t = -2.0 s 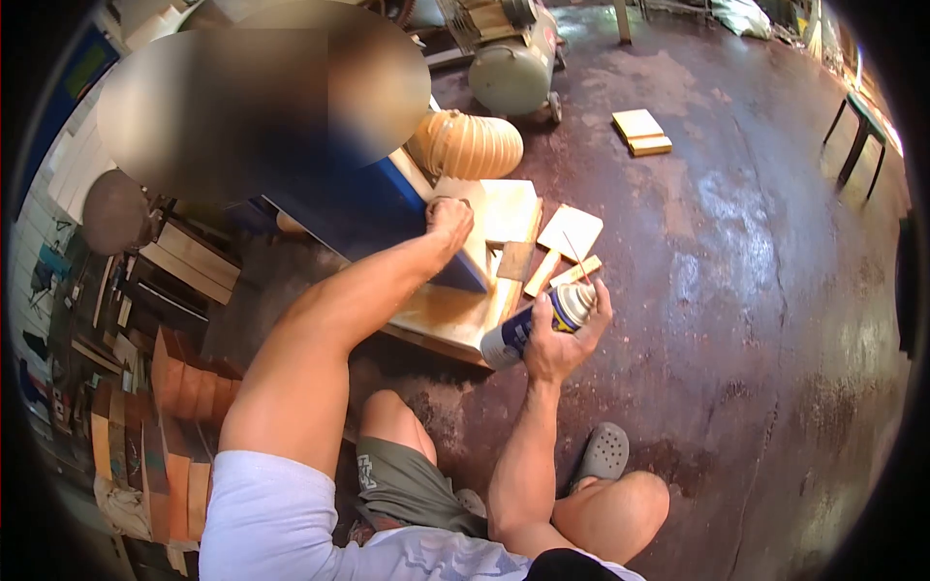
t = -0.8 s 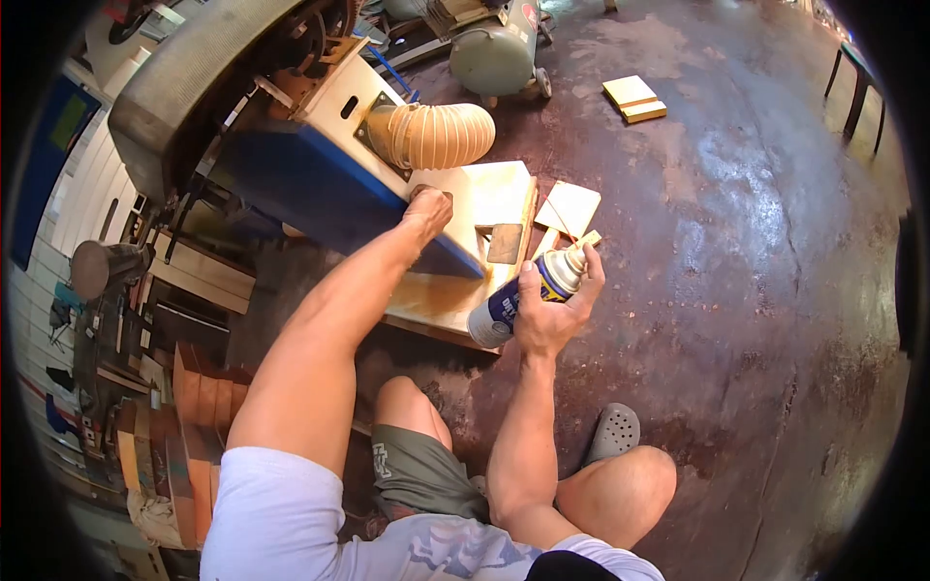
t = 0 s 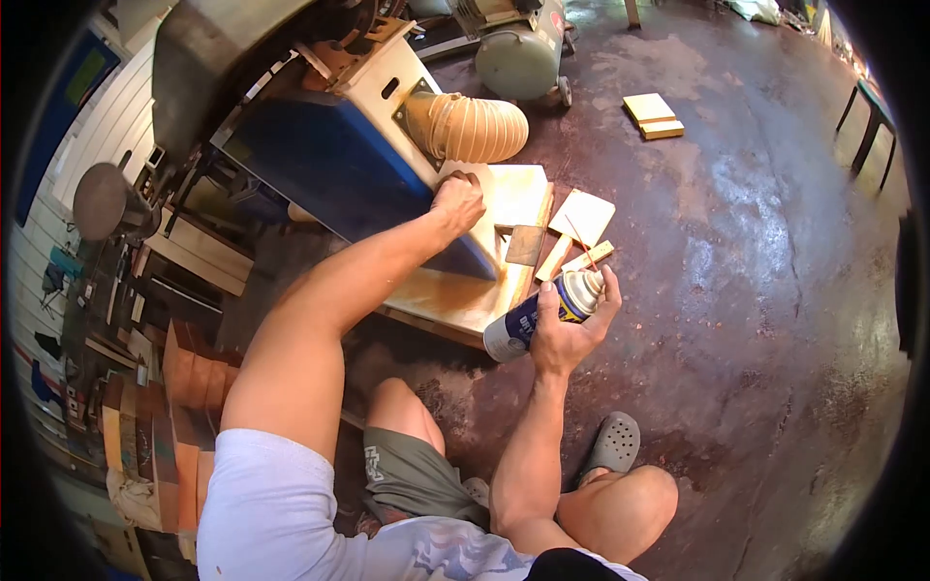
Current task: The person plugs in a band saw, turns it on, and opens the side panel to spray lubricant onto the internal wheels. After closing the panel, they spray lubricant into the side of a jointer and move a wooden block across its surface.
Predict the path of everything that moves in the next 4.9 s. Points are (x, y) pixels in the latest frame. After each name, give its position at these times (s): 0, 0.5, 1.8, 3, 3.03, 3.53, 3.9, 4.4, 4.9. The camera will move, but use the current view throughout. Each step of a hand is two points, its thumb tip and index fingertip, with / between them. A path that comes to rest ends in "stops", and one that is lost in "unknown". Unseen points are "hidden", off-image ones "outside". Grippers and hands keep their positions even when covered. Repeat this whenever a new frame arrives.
blue spray lubricant can with red straw: (543, 314) (552, 317) (311, 203) (311, 180) (310, 180) (305, 182) (316, 185) stops
blue band saw door panel: (356, 177) (356, 177) (217, 300) (205, 295) (204, 295) (207, 294) (208, 294) (203, 300) (200, 301)
black round knob: (464, 190) (442, 192) hidden hidden hidden hidden hidden hidden hidden
left hand: (465, 206)/(458, 199) (380, 133)/(380, 113) (191, 316)/(188, 306) (179, 324)/(182, 321) stops
right hand: (548, 286)/(604, 268) (556, 294)/(612, 272) (315, 205)/(287, 171) (315, 187)/(291, 153) (314, 186)/(290, 154) (310, 189)/(286, 155) (318, 190)/(296, 156) (315, 185)/(293, 151) (316, 190)/(300, 153)

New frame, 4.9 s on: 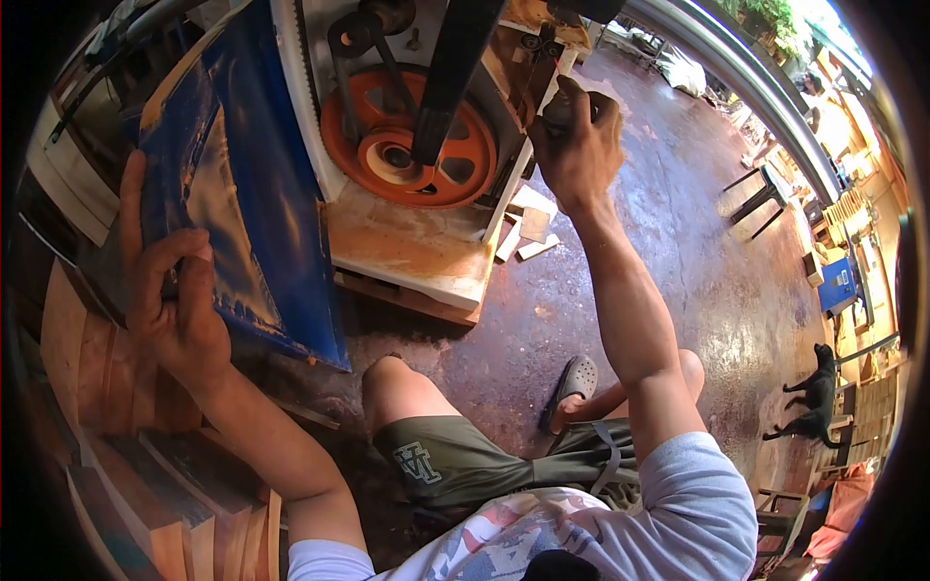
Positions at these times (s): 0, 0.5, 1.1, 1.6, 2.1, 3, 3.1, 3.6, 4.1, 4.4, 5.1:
blue spray lubricant can with red straw: (559, 116) (556, 114) (560, 101) (541, 109) (532, 115) (559, 126) (557, 127) (563, 127) (564, 132) (563, 110) (563, 104)
blue band saw door panel: (240, 198) (238, 198) (232, 200) (221, 213) (228, 208) (250, 191) (253, 188) (261, 184) (270, 187) (277, 184) (286, 182)
left hand: (181, 248)/(198, 238) (182, 248)/(199, 238) (187, 247)/(198, 233) (190, 244)/(196, 233) (192, 242)/(197, 232) (188, 250)/(203, 236) (187, 250)/(203, 237) (194, 247)/(209, 234) (216, 233)/(230, 222) stops
right hand: (534, 118)/(563, 80) (533, 118)/(557, 79) (540, 105)/(562, 62) (519, 114)/(541, 72) (514, 119)/(527, 88) (535, 131)/(568, 94) (536, 129)/(568, 93) (541, 126)/(576, 92) (540, 128)/(579, 91) (535, 110)/(571, 69) (538, 112)/(572, 71)

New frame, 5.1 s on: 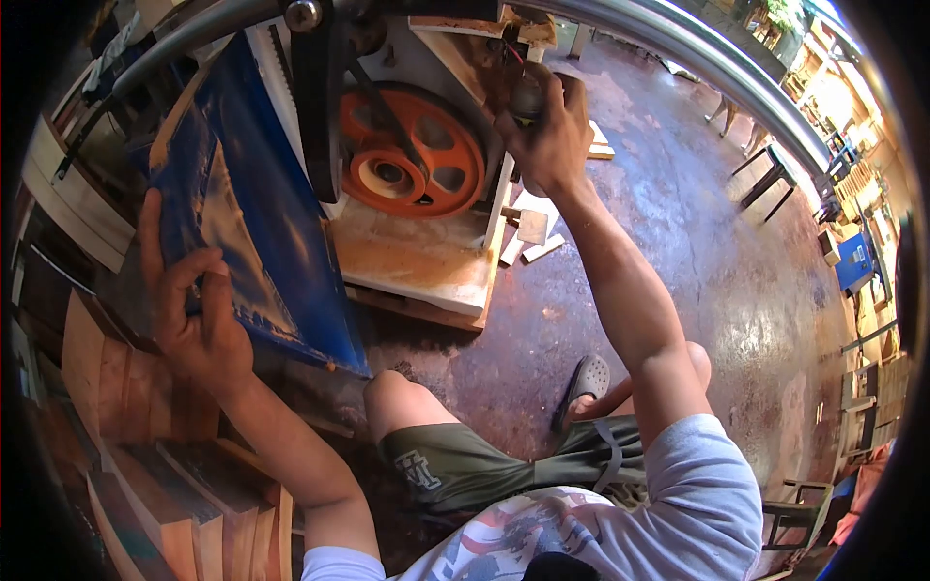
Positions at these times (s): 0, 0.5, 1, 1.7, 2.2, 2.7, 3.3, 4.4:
blue spray lubricant can with red straw: (527, 105) (556, 218) (578, 256) (603, 265) (584, 267) (589, 262) (598, 259) (523, 116)
blue band saw door panel: (254, 218) (249, 216) (277, 231) (299, 231) (273, 226) (300, 215) (311, 224) (250, 186)
left hand: (203, 263)/(215, 254) (200, 270)/(212, 260) (235, 254)/(247, 243) (269, 224)/(288, 215) (272, 229)/(286, 216) (260, 235)/(277, 221) (259, 235)/(273, 220) (307, 217)/(308, 203)
right hand: (504, 116)/(533, 70) (538, 227)/(553, 179) (560, 261)/(585, 221) (580, 265)/(618, 221) (564, 265)/(596, 222) (570, 262)/(595, 222) (571, 259)/(603, 221) (512, 107)/(510, 66)

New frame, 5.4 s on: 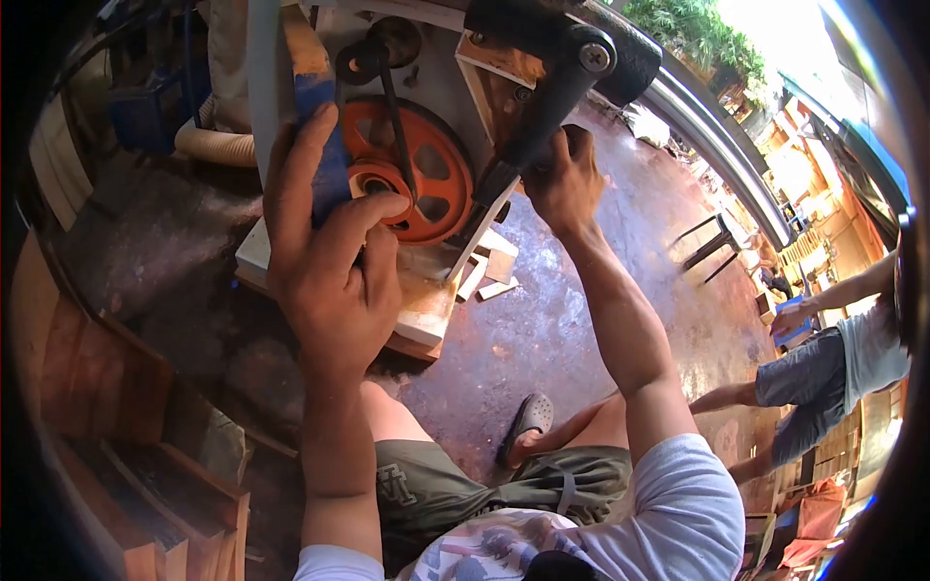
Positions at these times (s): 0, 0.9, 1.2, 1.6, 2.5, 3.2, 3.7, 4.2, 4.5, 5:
blue spray lubricant can with red straw: (539, 164) (529, 167) (525, 168) (542, 175) (552, 173) (556, 268) (590, 338) (626, 375) (632, 361) (627, 350)
blue band saw door panel: (323, 153) (318, 157) (316, 154) (314, 171) (366, 185) (347, 260) (403, 214) (410, 187) (404, 177) (462, 231)
left hand: (372, 216)/(392, 202) (371, 216)/(388, 204) (366, 219)/(386, 201) (353, 220)/(381, 202) (352, 218)/(379, 208) (319, 209)/(323, 183) (419, 192)/(432, 176) (448, 187)/(458, 181) (452, 185)/(463, 180) (474, 175)/(476, 178)
right hand: (530, 157)/(547, 124) (513, 169)/(520, 130) (512, 172)/(522, 132) (522, 176)/(553, 143) (533, 172)/(567, 144) (540, 277)/(566, 236) (590, 304)/(625, 283) (622, 350)/(658, 328) (624, 344)/(660, 317) (620, 331)/(648, 308)

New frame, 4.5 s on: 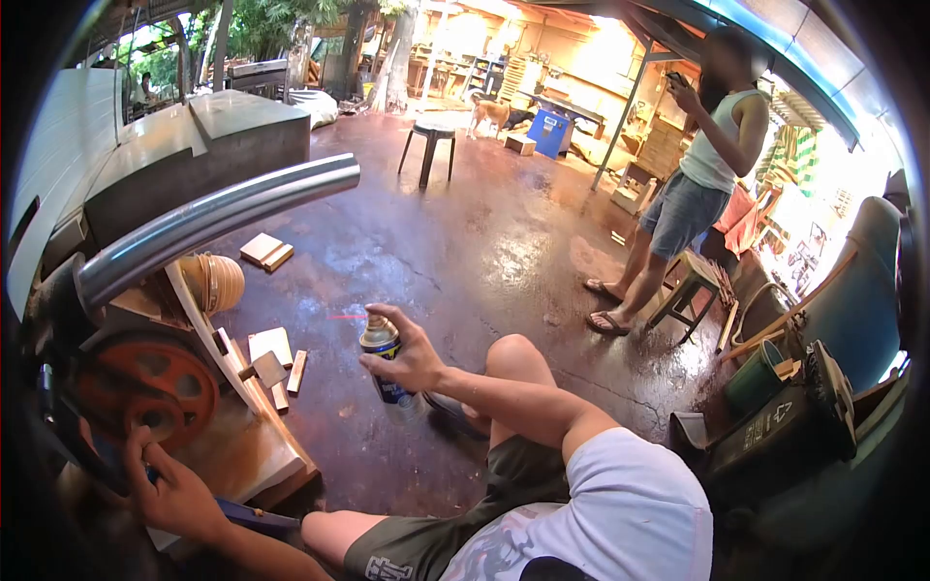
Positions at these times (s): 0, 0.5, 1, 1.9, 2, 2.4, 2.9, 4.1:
blue spray lubricant can with red straw: (385, 362) (386, 344) (383, 322) (377, 305) (377, 305) (369, 300) (383, 295) (371, 302)
blue band saw door panel: (116, 472) (166, 458) (216, 427) (226, 386) (226, 380) (222, 381) (224, 371) (210, 348)
left hand: (133, 443)/(134, 430) (135, 419)/(138, 417) (147, 361)/(148, 360) (138, 325)/(134, 316) (136, 319)/(128, 306) (133, 310)/(118, 294) (147, 295)/(140, 298) (167, 259)/(158, 246)
right hand: (366, 357)/(369, 307) (365, 339)/(369, 297) (369, 320)/(375, 284) (361, 292)/(362, 268) (361, 295)/(362, 272) (354, 297)/(354, 272) (369, 287)/(374, 261) (357, 297)/(356, 269)

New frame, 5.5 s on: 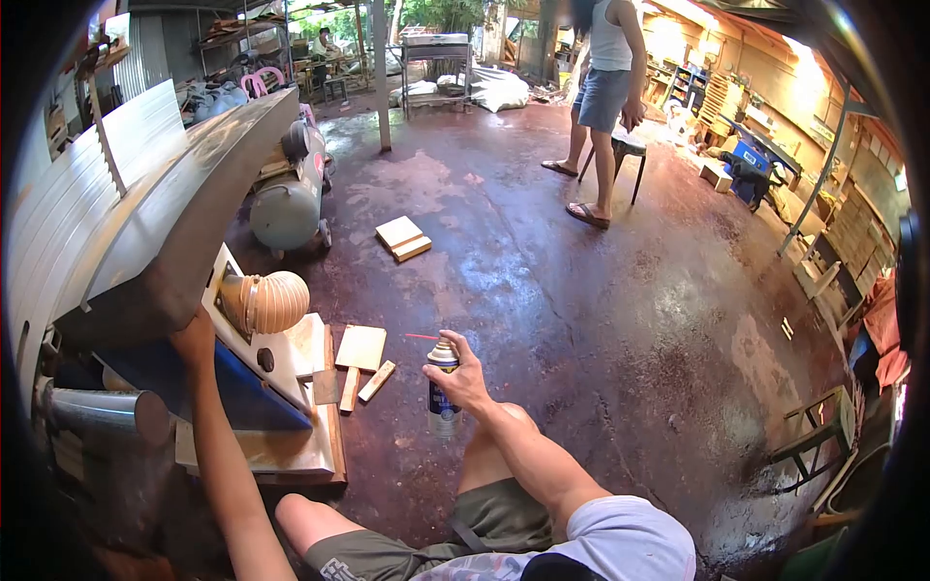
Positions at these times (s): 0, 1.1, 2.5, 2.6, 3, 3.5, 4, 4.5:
left hand: (185, 294)/(179, 291) (197, 286)/(182, 282) (203, 261)/(196, 230) (216, 260)/(213, 236) (374, 412)/(374, 401) (289, 385)/(288, 359) (205, 299)/(196, 269) (205, 292)/(199, 270)
right hand: (427, 367)/(441, 333) (424, 370)/(435, 337) (440, 370)/(454, 336) (440, 369)/(456, 335) (445, 365)/(462, 335) (441, 363)/(458, 332) (431, 365)/(445, 334) (417, 364)/(430, 333)

